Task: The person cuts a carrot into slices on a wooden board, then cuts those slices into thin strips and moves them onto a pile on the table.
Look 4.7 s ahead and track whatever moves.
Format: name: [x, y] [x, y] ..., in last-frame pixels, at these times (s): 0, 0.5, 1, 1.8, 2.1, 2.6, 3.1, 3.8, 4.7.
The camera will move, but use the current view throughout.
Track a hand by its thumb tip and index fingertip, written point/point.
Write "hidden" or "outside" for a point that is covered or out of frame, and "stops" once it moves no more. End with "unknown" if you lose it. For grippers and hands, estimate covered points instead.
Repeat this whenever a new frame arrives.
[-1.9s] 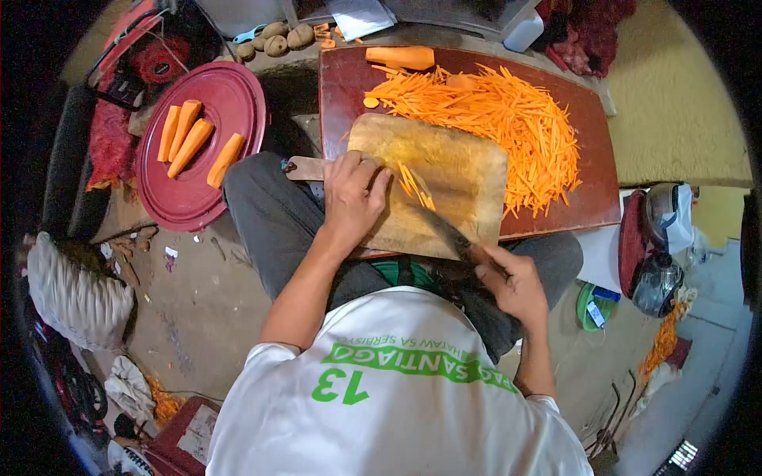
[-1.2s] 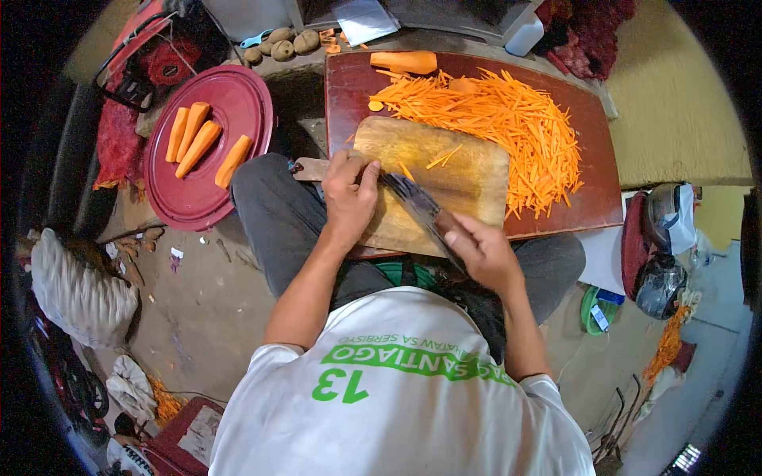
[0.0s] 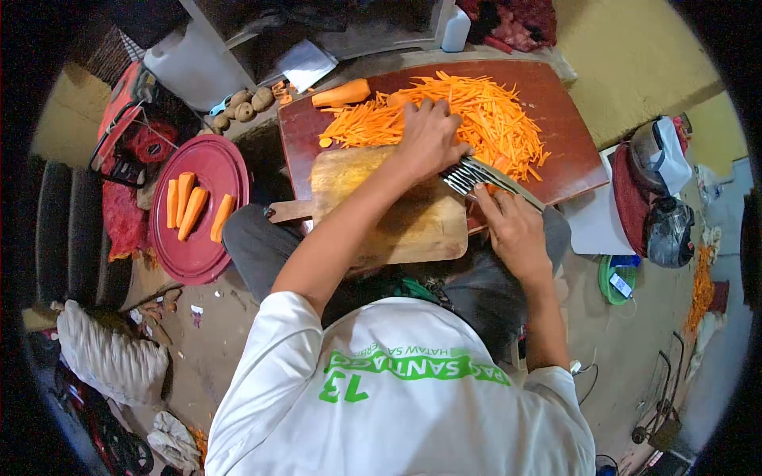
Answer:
kitchen knife: [486, 182] [470, 184] [437, 185] [423, 181] [428, 179] [400, 198] [399, 202] [406, 210] [406, 213]
small carrot sliver: hidden hidden hidden [327, 139] [368, 163] [392, 200] [388, 198] [387, 201] hidden
left hand: [471, 153]/[459, 126] [415, 127]/[415, 113] [324, 141]/[323, 136] [325, 139]/[325, 134] [366, 172]/[363, 164] [390, 219]/[396, 205] [385, 222]/[391, 207] [384, 221]/[390, 206] [376, 203]/[375, 200]
right hand: [492, 215]/[480, 185] [486, 218]/[486, 188] [459, 211]/[460, 191] [440, 210]/[441, 187] [442, 205]/[441, 185] [418, 221]/[413, 202] [418, 223]/[413, 203] [422, 241]/[424, 215] [429, 232]/[425, 212]

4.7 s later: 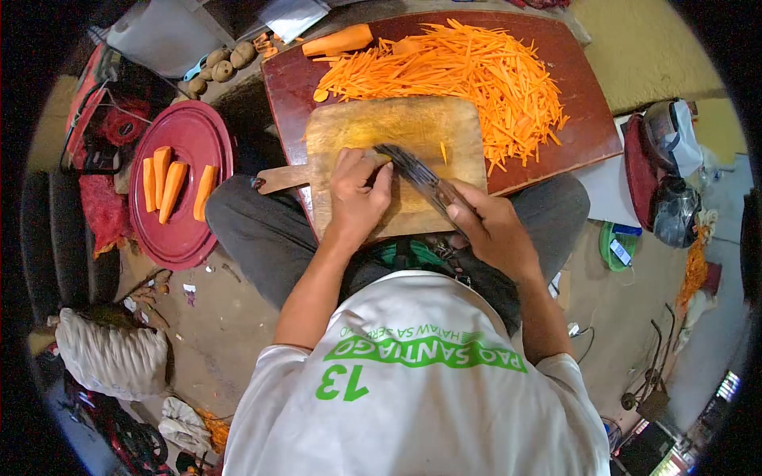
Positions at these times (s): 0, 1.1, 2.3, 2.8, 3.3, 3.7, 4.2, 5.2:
kitchen knife: [426, 181] [529, 134] [454, 161] [452, 165] [468, 150] [461, 154] [465, 152] [472, 158]
large peeled carrot: [339, 42] [339, 42] [358, 51] [322, 57] [388, 152] stops
small round carrot slice: [320, 95] [320, 95] [320, 95] [320, 95] [320, 95] [323, 99] [314, 90] [401, 125]
left hand: [387, 168]/[386, 164] [499, 87]/[500, 69] [349, 66]/[345, 45] [321, 69]/[312, 55] [382, 153]/[362, 114] [323, 94]/[315, 91] [310, 92]/[310, 81] [345, 93]/[365, 65]
right hand: [455, 205]/[448, 180] [541, 180]/[536, 146] [471, 195]/[471, 175] [468, 198]/[469, 175] [487, 179]/[483, 157] [478, 188]/[475, 166] [484, 184]/[482, 164] [490, 191]/[488, 168]

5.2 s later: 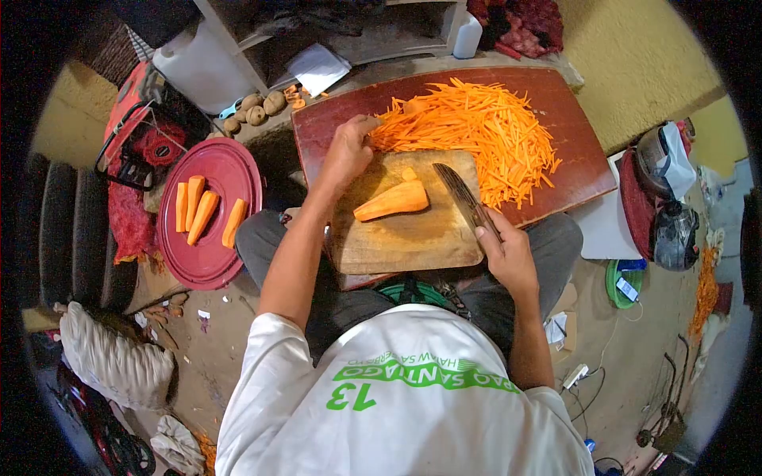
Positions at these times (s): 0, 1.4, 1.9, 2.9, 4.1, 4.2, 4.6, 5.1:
kitchen knife: [467, 201] [464, 204] [462, 202] [433, 190] [424, 187] [425, 186] [419, 184] [425, 188]
large peeled carrot: [394, 201] [359, 142] [352, 145] stops
left hand: [363, 146]/[380, 122] [361, 153]/[359, 130] [405, 189]/[410, 178] [397, 195]/[404, 176] [395, 184]/[395, 177] [394, 183]/[393, 178] [396, 182]/[394, 180] [388, 180]/[385, 178]
right hand: [482, 228]/[481, 209] [475, 234]/[475, 216] [475, 229]/[473, 210] [447, 216]/[445, 196] [438, 216]/[437, 197] [438, 212]/[438, 194] [434, 209]/[432, 190] [439, 216]/[438, 194]

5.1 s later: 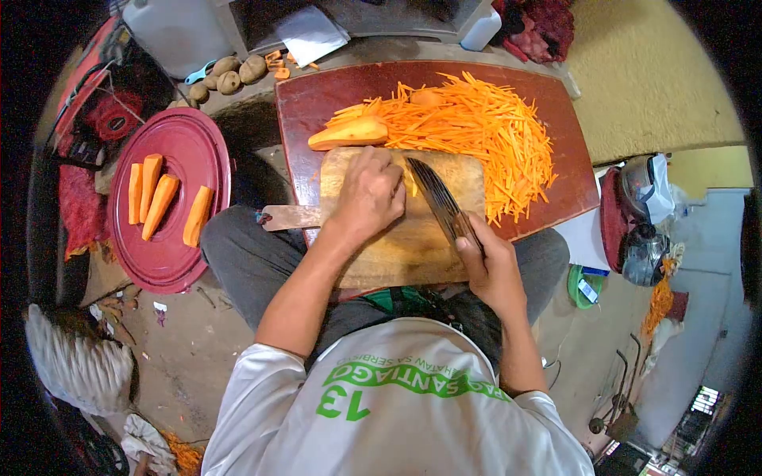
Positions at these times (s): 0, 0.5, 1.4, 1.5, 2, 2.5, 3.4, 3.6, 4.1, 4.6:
kitchen knife: [445, 205] [476, 153] [451, 201] [448, 200] [461, 207] [465, 217] [421, 219] [417, 219] [407, 212] [471, 204]
large peeled carrot: [350, 133] [358, 130] [364, 126] [367, 126] [400, 174] [397, 190] [409, 191] stops
left hand: [395, 184]/[392, 182] [361, 152]/[357, 117] [362, 146]/[362, 116] [357, 156]/[370, 116] [408, 191]/[397, 156] [387, 220]/[383, 187] [423, 235]/[411, 185] [427, 236]/[407, 177] [422, 225]/[391, 172] [410, 233]/[384, 180]
right hand: [459, 240]/[459, 213] [491, 182]/[493, 161] [455, 238]/[462, 215] [446, 242]/[457, 218] [454, 248]/[467, 222] [474, 257]/[478, 229] [429, 245]/[423, 222] [428, 246]/[423, 223] [418, 235]/[414, 225] [476, 243]/[467, 227]

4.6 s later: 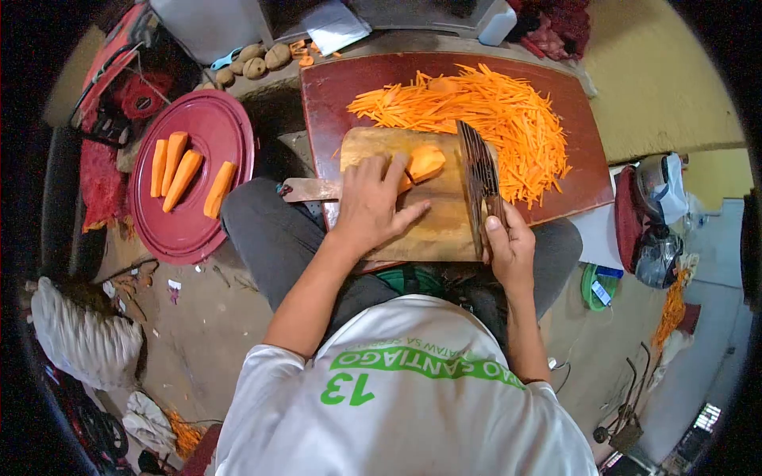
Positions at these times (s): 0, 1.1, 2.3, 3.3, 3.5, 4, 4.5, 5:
kitchen knife: [483, 181] [476, 195] [465, 203] [455, 208] [449, 200] [449, 216] [447, 197] [428, 185]
large peeled carrot: [423, 164] [436, 163] [407, 185] [407, 180] [406, 180] [401, 185] [406, 181] [407, 182]
tapered carrot end piece: [400, 184] [351, 113] stops
left hand: [424, 207]/[401, 155] [424, 174]/[420, 138] [398, 203]/[395, 174] [399, 207]/[405, 183] [401, 210]/[406, 181] [398, 215]/[405, 192] [408, 211]/[416, 185] [407, 207]/[412, 183]
right hand: [488, 218]/[480, 204] [476, 224]/[473, 206] [466, 235]/[469, 210] [469, 242]/[468, 206] [468, 242]/[469, 202] [470, 257]/[470, 219] [469, 239]/[467, 204] [442, 213]/[435, 192]

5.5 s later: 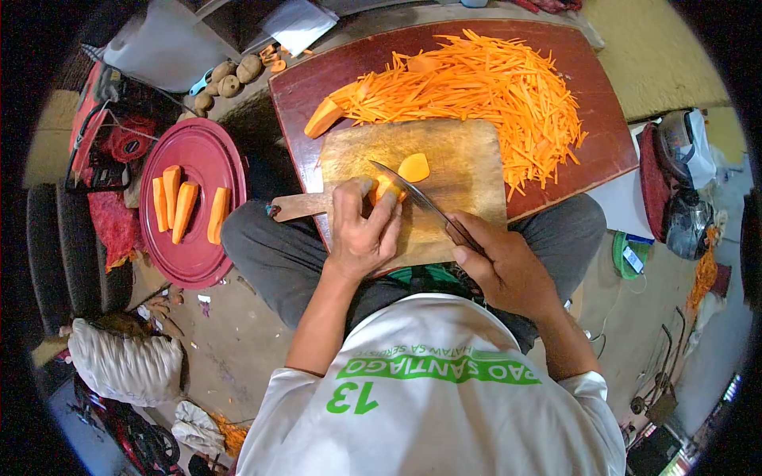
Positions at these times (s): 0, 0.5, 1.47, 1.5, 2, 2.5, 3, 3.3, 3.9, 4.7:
kitchen knife: [426, 203] [412, 192] [422, 203] [422, 203] [399, 191] [411, 195] [410, 200] [399, 188] [405, 196] [403, 194]
left hand: [393, 212]/[393, 192] [395, 211]/[392, 194] [393, 211]/[391, 197] [393, 211]/[391, 197] [393, 212]/[391, 196] [388, 213]/[388, 198] [387, 227]/[392, 200] [385, 218]/[388, 197] [378, 221]/[385, 200] [376, 219]/[383, 197]
right hand: [458, 250]/[450, 215] [444, 232]/[438, 196] [451, 247]/[446, 210] [452, 247]/[447, 210] [422, 222]/[413, 193] [440, 236]/[433, 201] [438, 243]/[432, 208] [418, 219]/[410, 198] [433, 239]/[427, 211] [423, 219]/[422, 209]

